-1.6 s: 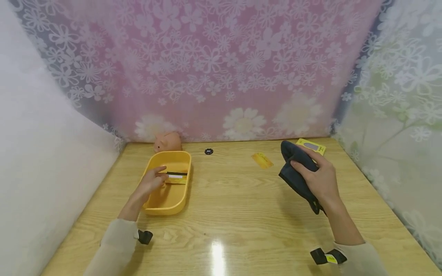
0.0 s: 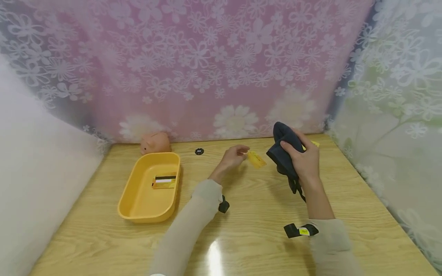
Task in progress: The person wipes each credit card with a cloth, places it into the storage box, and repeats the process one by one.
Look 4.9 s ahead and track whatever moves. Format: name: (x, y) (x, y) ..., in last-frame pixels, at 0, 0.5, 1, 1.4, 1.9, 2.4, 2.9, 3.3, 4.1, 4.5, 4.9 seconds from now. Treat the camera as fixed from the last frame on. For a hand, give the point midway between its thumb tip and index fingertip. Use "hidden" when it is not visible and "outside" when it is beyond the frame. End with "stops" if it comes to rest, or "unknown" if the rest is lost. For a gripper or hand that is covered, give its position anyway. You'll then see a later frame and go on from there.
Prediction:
dark blue cloth: (284, 153) (286, 153) (292, 151) (292, 152) (293, 152) (284, 154) (255, 169) (234, 182) (249, 176) (256, 172) (227, 182)
yellow credit card: (256, 159) (259, 160) (258, 159) (255, 160) (252, 160) (247, 154) (236, 152) (238, 151) (222, 160) (220, 158) (228, 151)
left hand: (253, 152) (252, 157) (254, 156) (253, 161) (251, 160) (245, 153) (235, 153) (228, 157) (218, 160) (214, 159) (220, 157)
right hand: (289, 133) (292, 133) (299, 132) (299, 133) (300, 133) (288, 134) (255, 150) (230, 164) (247, 157) (255, 152) (225, 163)

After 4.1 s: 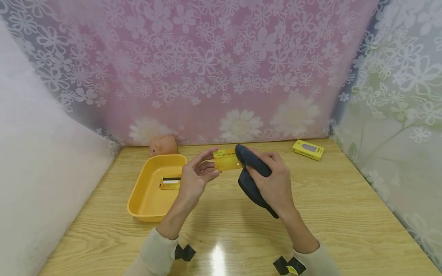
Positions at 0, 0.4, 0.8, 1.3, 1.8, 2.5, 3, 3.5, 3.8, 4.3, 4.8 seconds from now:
dark blue cloth: (253, 176) (260, 173) (233, 181) (234, 180) (256, 170) (227, 184) (244, 174) (261, 166) stops
yellow credit card: (228, 159) (227, 158) (235, 152) (236, 152) (226, 155) (229, 154) (225, 156) (223, 154) (223, 155) (218, 157) (217, 160)
left hand: (224, 161) (220, 160) (225, 158) (225, 158) (220, 157) (222, 157) (222, 158) (216, 155) (216, 154) (215, 157) (212, 158)
right hand: (252, 158) (259, 154) (231, 164) (233, 161) (255, 151) (224, 168) (244, 156) (263, 147) stops

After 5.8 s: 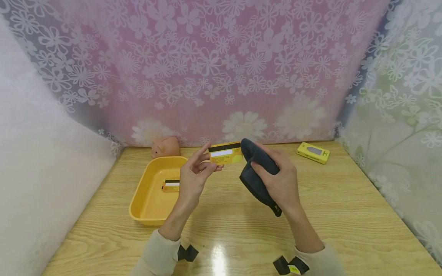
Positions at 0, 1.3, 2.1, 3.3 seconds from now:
dark blue cloth: (257, 172) (263, 172) (233, 186) (247, 178)
yellow credit card: (226, 153) (231, 159) (235, 158) (227, 159)
left hand: (219, 154) (224, 159) (226, 161) (221, 158)
right hand: (257, 154) (265, 153) (230, 170) (246, 160)

